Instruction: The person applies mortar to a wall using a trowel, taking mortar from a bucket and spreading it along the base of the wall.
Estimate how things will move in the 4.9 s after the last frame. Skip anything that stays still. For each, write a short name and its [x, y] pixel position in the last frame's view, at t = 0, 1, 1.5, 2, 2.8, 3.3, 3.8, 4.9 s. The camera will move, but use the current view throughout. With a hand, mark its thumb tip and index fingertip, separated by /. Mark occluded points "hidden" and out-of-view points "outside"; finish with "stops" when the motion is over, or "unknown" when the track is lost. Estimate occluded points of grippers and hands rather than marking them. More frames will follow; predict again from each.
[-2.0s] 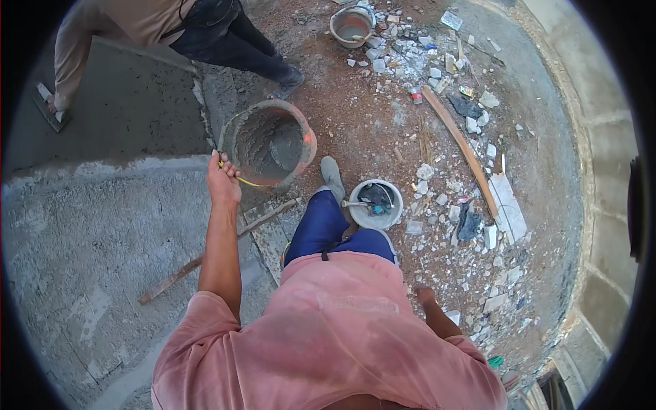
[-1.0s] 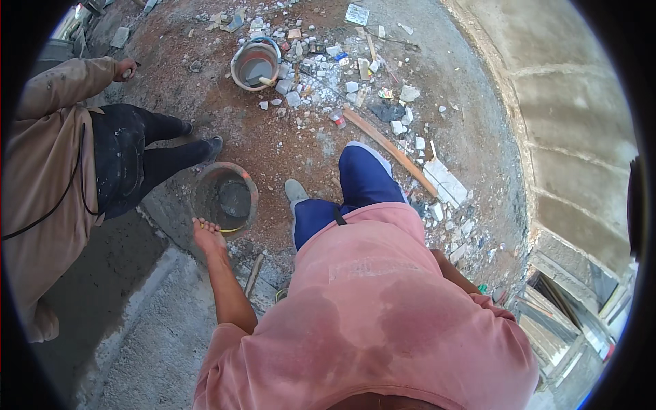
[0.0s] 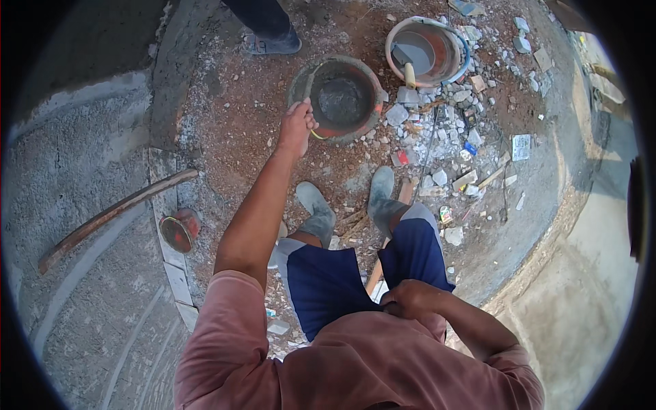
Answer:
orange mortar bucket with yellow handle: [336, 99] [342, 106] [343, 106] [343, 106] [343, 106] [343, 106] [343, 106] [328, 111]
clear plastic cup with red label: [400, 158] [446, 77] [414, 44] [417, 42] [400, 62] [415, 44] [396, 59] [394, 67]
left hand: [303, 96]/[305, 108] [290, 102]/[295, 103] [258, 200]/[250, 190] [269, 232]/[251, 223] [302, 164]/[299, 158] [292, 203]/[284, 186] [301, 154]/[303, 150] [298, 106]/[292, 98]
right hand: [385, 302]/[382, 298] [452, 86]/[456, 85] [417, 43]/[416, 42] [426, 51]/[429, 46] [389, 55]/[397, 50] [417, 46]/[417, 42] [400, 65]/[399, 57] [431, 79]/[438, 73]

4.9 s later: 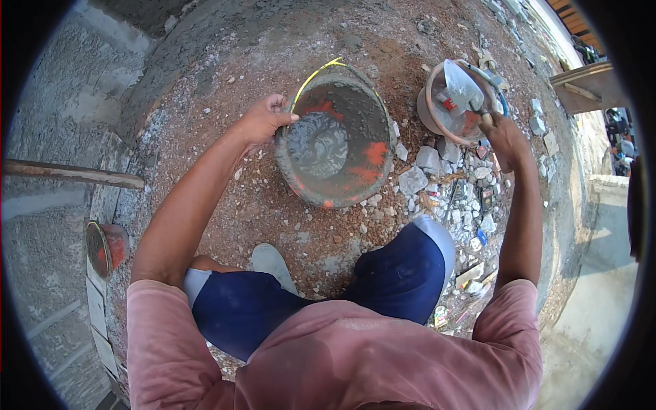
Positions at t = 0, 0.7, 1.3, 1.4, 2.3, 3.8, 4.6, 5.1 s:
orange mortar bucket with yellow handle: [334, 141] [330, 143] [329, 147] [334, 148] [339, 150] [336, 151] [339, 152] [340, 154]
pointed trowel with wooden handle: [472, 99] [351, 129] [347, 128] [350, 121] [354, 128] [331, 162] [349, 168] [353, 166]
left hand: [298, 116]/[292, 106] [292, 114]/[288, 96] [293, 118]/[287, 103] [303, 124]/[298, 111] [313, 127]/[306, 110] [300, 124]/[297, 112] [305, 127]/[299, 115] [313, 129]/[304, 116]
right hand: [482, 121]/[487, 119] [369, 149]/[374, 143] [374, 145]/[372, 139] [373, 129]/[371, 123] [365, 146]/[365, 128] [353, 176]/[356, 168] [381, 174]/[377, 170] [377, 171]/[379, 165]

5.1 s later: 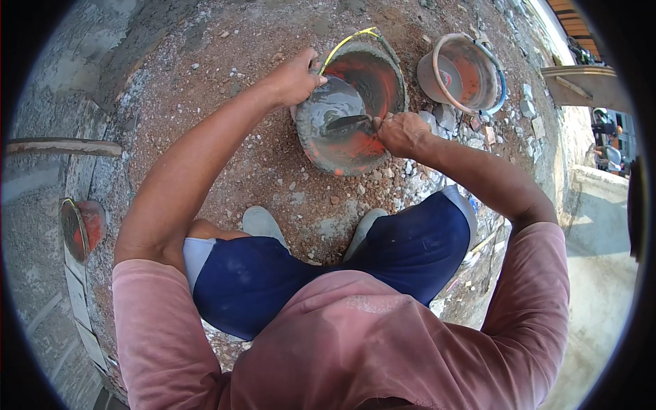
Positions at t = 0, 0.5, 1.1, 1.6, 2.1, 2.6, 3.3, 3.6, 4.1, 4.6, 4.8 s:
pointed trowel with wooden handle: [357, 123] [361, 87] [365, 101] [354, 133] [363, 111] [367, 85] [394, 91] [361, 145] [380, 96] [345, 82] [347, 76]
left hand: [326, 77]/[315, 64] [331, 78]/[320, 63] [332, 77]/[321, 63] [330, 80]/[320, 66] [331, 78]/[322, 63] [330, 80]/[319, 62] [331, 80]/[322, 67] [325, 78]/[315, 64] [323, 82]/[319, 71] [316, 80]/[315, 67] [311, 80]/[310, 68]
right hand: [386, 128]/[386, 123] [385, 99]/[389, 97] [382, 118]/[383, 116] [361, 136]/[366, 141] [386, 127]/[387, 118] [386, 103]/[386, 91] [417, 104]/[425, 104] [356, 135]/[363, 149] [400, 106]/[405, 102] [361, 96]/[364, 84] [373, 94]/[378, 82]

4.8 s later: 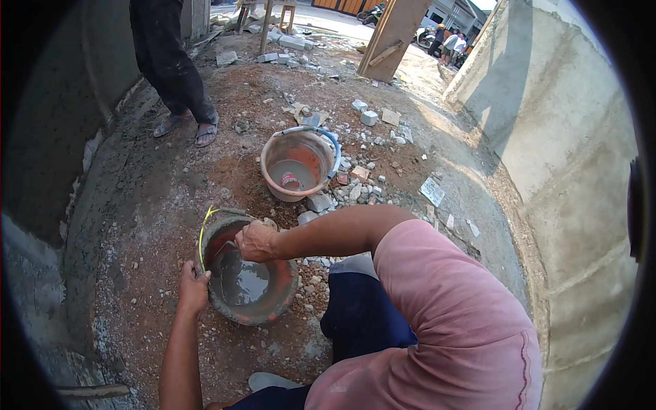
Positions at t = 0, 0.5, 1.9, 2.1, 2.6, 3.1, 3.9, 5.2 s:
orange mortar bucket with yellow handle: [249, 270] [255, 263] [249, 269] [249, 269] [249, 270] [248, 270] [243, 271] [228, 272]
pointed trowel with wooden handle: [227, 249] [256, 274] [249, 264] [263, 283] [249, 262] [244, 255] [261, 259] [296, 179]
left hand: [209, 270]/[202, 262] [216, 263]/[209, 255] [209, 269]/[201, 261] [209, 268]/[200, 260] [209, 268]/[197, 257] [208, 270]/[200, 260] [199, 272]/[192, 262] [215, 231]/[210, 233]
right hand: [251, 246]/[248, 235] [275, 276]/[275, 271] [269, 269]/[270, 265] [270, 281]/[272, 276] [279, 270]/[278, 264] [274, 267]/[271, 264] [301, 260]/[301, 252] [317, 202]/[306, 208]

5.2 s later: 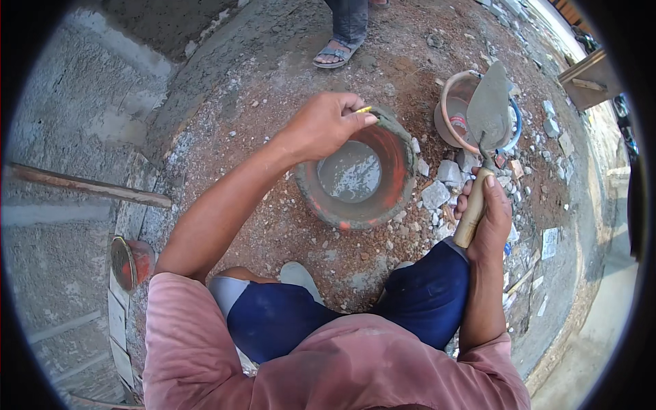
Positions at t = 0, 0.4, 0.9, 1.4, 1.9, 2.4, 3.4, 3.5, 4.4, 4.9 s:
orange mortar bucket with yellow handle: [356, 167] [314, 131] [257, 142] [35, 183] hidden hidden [155, 51] [156, 55] [193, 98] [199, 109]
pointed trowel with wooden handle: [486, 133] [471, 119] [373, 189] [505, 264] [571, 163] hidden outside outside [225, 57] [205, 75]
left hand: [372, 119]/[362, 116] [327, 66]/[315, 76] [185, 64]/[193, 71] unknown
right hand: [490, 173]/[473, 166] [476, 173]/[461, 165] [393, 252]/[408, 237] [491, 288]/[486, 286] [569, 340]/[558, 342] unknown

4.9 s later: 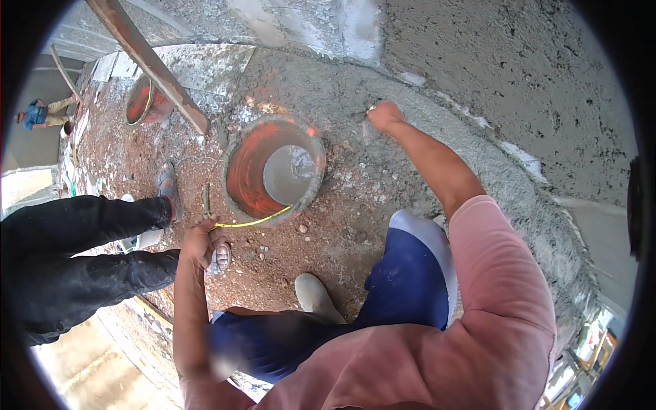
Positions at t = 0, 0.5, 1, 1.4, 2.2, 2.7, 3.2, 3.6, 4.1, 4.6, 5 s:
pointed trowel with wooden handle: [365, 119] [344, 91] [280, 141] [388, 159] [327, 115] [348, 140] [316, 94] [334, 80] [321, 123] [406, 144] [412, 121]
left hand: [213, 217]/[218, 216] [258, 285]/[247, 261] [277, 311]/[269, 283] [270, 294]/[266, 271] [277, 306]/[271, 285] [220, 326]/[209, 312] [227, 330]/[212, 314] [221, 326]/[208, 312] [224, 316]/[214, 298] [231, 296]/[221, 280] [226, 305]/[215, 289]
right hand: [370, 109]/[377, 112] [362, 106]/[373, 103] [318, 131]/[328, 121] [406, 165]/[417, 172] [347, 124]/[357, 119] [364, 145]/[373, 152] [314, 92]/[323, 98] [346, 101]/[356, 100] [359, 148]/[370, 141] [417, 145]/[422, 157] [419, 148]/[426, 147]

